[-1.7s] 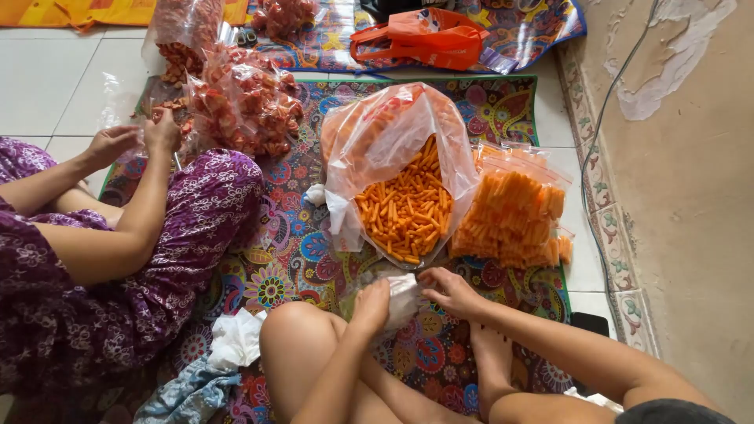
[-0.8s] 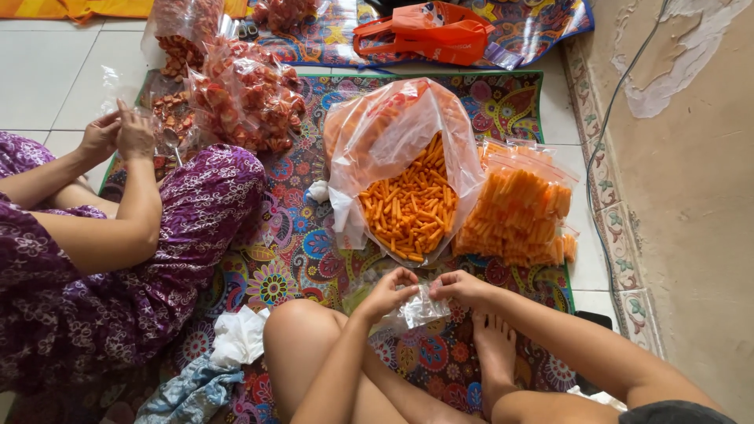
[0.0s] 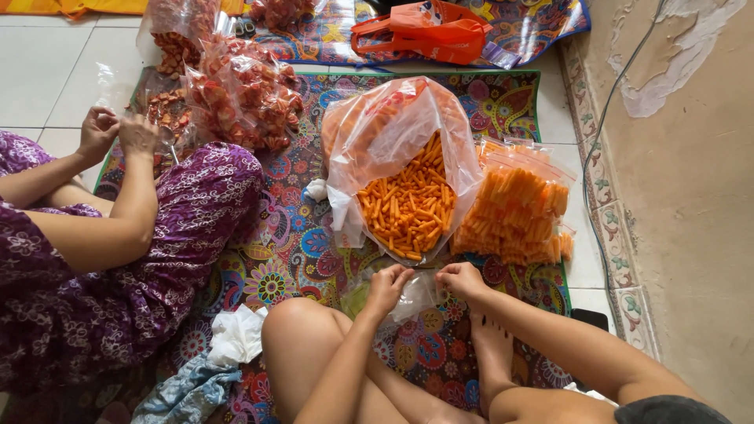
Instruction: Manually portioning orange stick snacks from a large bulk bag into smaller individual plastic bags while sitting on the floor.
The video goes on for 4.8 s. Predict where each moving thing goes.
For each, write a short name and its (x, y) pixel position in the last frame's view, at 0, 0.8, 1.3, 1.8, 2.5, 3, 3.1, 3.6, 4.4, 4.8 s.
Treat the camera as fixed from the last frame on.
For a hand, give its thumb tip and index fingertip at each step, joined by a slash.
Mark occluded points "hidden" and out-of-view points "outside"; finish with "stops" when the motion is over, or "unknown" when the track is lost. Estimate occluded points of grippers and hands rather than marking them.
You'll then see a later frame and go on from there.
bundle of clear plastic bags: (413, 297) (415, 300) (408, 295) (399, 298) (393, 299) stops
small clear zip bag: hidden hidden hidden (425, 261) (417, 260) (414, 232) (409, 232) (402, 234) (409, 264) (408, 267)
left hand: (414, 270)/(415, 276) (411, 262)/(415, 283) (415, 263)/(415, 275) (398, 282)/(384, 292) (411, 269)/(412, 254) (397, 252)/(396, 246) (404, 257)/(405, 253) (405, 250)/(408, 248) (412, 271)/(414, 279) (413, 262)/(421, 268)
right hand: (438, 277)/(435, 282) (422, 281)/(419, 279) (416, 269)/(414, 264) (428, 248)/(423, 249) (425, 259)/(426, 255) (421, 227)/(422, 227) (417, 220)/(421, 223) (402, 257)/(408, 252) (410, 261)/(415, 261) (409, 280)/(406, 270)

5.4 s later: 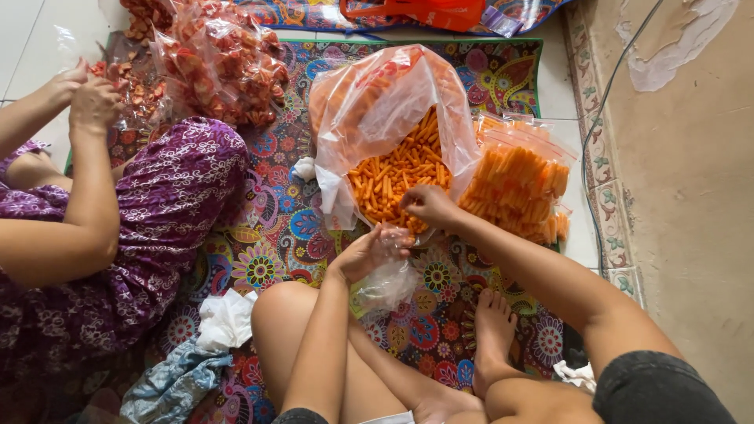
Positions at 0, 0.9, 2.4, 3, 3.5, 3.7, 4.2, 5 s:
small clear zip bag: (395, 243) (371, 226) (382, 228) (376, 232) (366, 229) stops
orange snack stick: hidden hidden (389, 223) (381, 234) (369, 232) stops
left hand: (380, 223)/(407, 232) (354, 209)/(381, 206) (368, 210)/(386, 205) (360, 207)/(388, 206) (343, 209)/(374, 206) (341, 208)/(375, 208) (335, 206)/(374, 202) (351, 209)/(376, 200)
right hand: (406, 213)/(400, 210) (393, 192)/(391, 182) (388, 208)/(387, 210) (379, 220)/(373, 220) (360, 199)/(352, 172) (365, 204)/(352, 177) (429, 170)/(414, 165) (402, 180)/(401, 174)

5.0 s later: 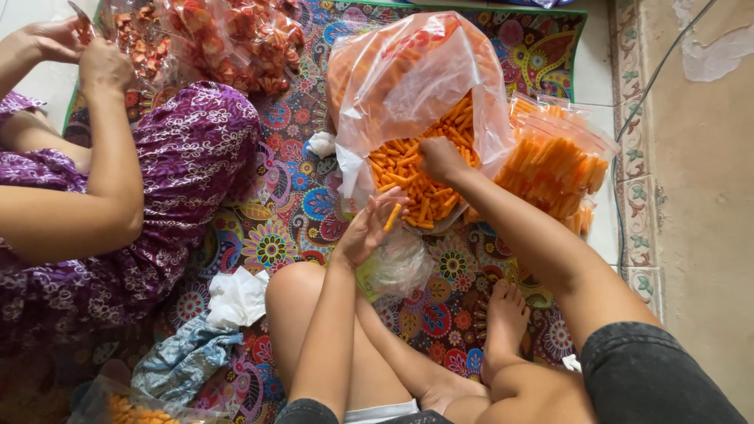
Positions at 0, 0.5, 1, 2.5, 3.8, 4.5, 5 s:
small clear zip bag: (389, 214) (401, 216) (400, 201) (402, 239) (392, 227) (399, 233) (389, 228)
orange snack stick: (392, 217) (402, 222) (403, 208) (402, 246) hidden hidden hidden
left hand: (370, 195)/(397, 186) (388, 203)/(407, 190) (395, 206)/(406, 200) (402, 216)/(421, 215) (377, 193)/(407, 199) (387, 197)/(415, 204) (383, 197)/(404, 202)
right hand: (421, 163)/(421, 157) (402, 195)/(402, 181) (415, 197)/(414, 191) (418, 229)/(411, 231) (421, 189)/(413, 177) (398, 205)/(394, 207) (423, 192)/(422, 180)

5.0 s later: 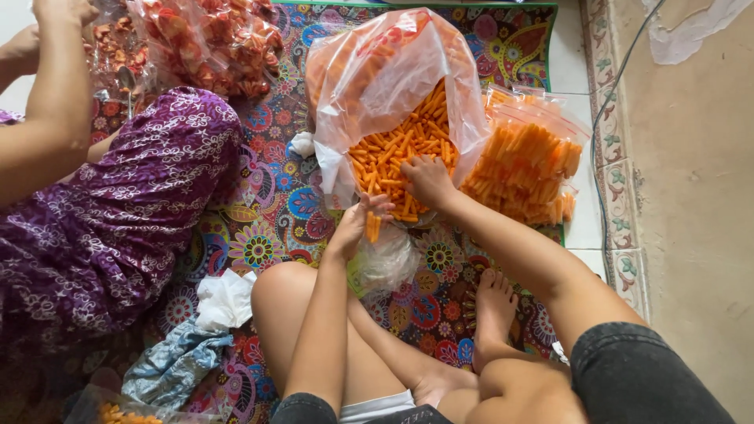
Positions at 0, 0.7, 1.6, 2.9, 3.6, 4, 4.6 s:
small clear zip bag: (373, 221) (381, 219) (382, 222) (384, 229) (387, 226) (393, 235) (398, 240)
orange snack stick: hidden hidden hidden hidden hidden (407, 207) (393, 225)
left hand: (364, 190)/(387, 195) (374, 185)/(399, 201) (366, 187)/(399, 196) (383, 194)/(403, 214) (378, 189)/(407, 202) (386, 199)/(414, 218) (389, 202)/(418, 221)
right hand: (407, 185)/(406, 174) (392, 188)/(400, 188) (425, 155)/(422, 152) (393, 181)/(405, 171) (405, 182)/(398, 169) (413, 203)/(404, 196) (403, 224)/(394, 215)

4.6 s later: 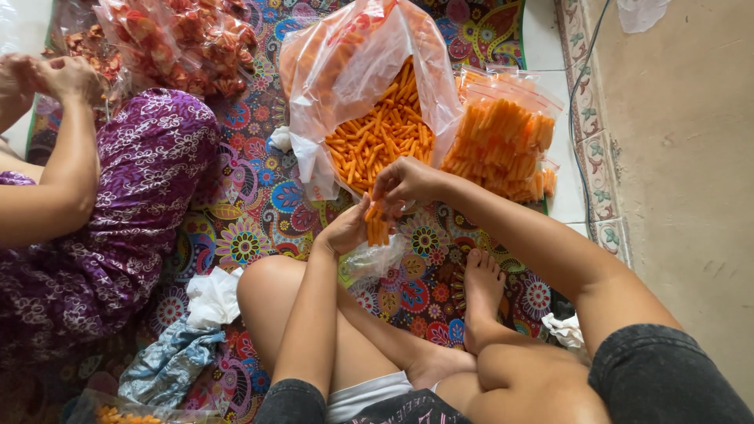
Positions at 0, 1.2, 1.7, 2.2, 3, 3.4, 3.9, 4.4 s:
small clear zip bag: (378, 224) (373, 218) (376, 222) (380, 229) (364, 209) (366, 210) (363, 209) (353, 206)
left hand: (367, 187)/(397, 203) (359, 182)/(392, 188) (366, 183)/(399, 202) (382, 198)/(404, 211) (345, 181)/(379, 183) (344, 177)/(380, 179) (344, 182)/(371, 179) (322, 178)/(366, 178)
right hand: (382, 207)/(373, 200) (380, 216)/(378, 206) (399, 195)/(384, 198) (370, 151)/(365, 150) (373, 149)/(371, 145) (361, 177)/(361, 167) (354, 182)/(355, 188) (388, 155)/(383, 149)

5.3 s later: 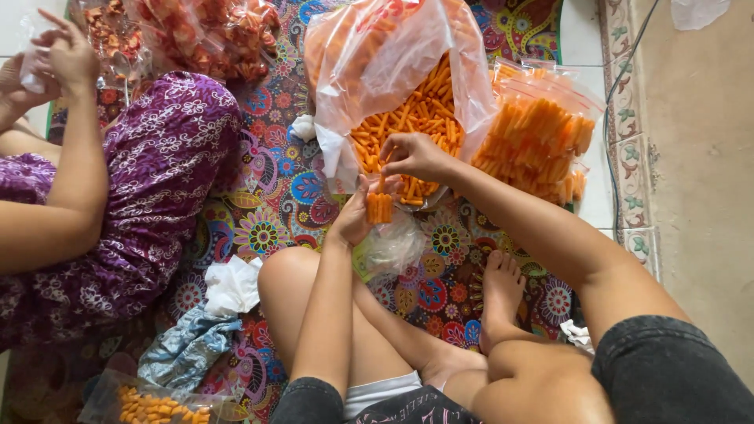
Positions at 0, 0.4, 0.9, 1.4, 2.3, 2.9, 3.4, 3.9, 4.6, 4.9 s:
left hand: (358, 173)/(396, 177) (356, 173)/(390, 173) (341, 171)/(385, 173) (346, 172)/(391, 176) (354, 173)/(394, 178) (353, 173)/(393, 177) (348, 174)/(389, 175) (343, 172)/(391, 176) (353, 175)/(397, 181) (355, 173)/(397, 181)
right hand: (381, 176)/(378, 160) (372, 174)/(376, 183) (412, 161)/(407, 154) (415, 157)/(413, 157) (383, 177)/(379, 171) (376, 182)/(381, 177) (403, 183)/(399, 175) (410, 162)/(406, 157) (391, 177)/(384, 173) (385, 181)/(386, 180)

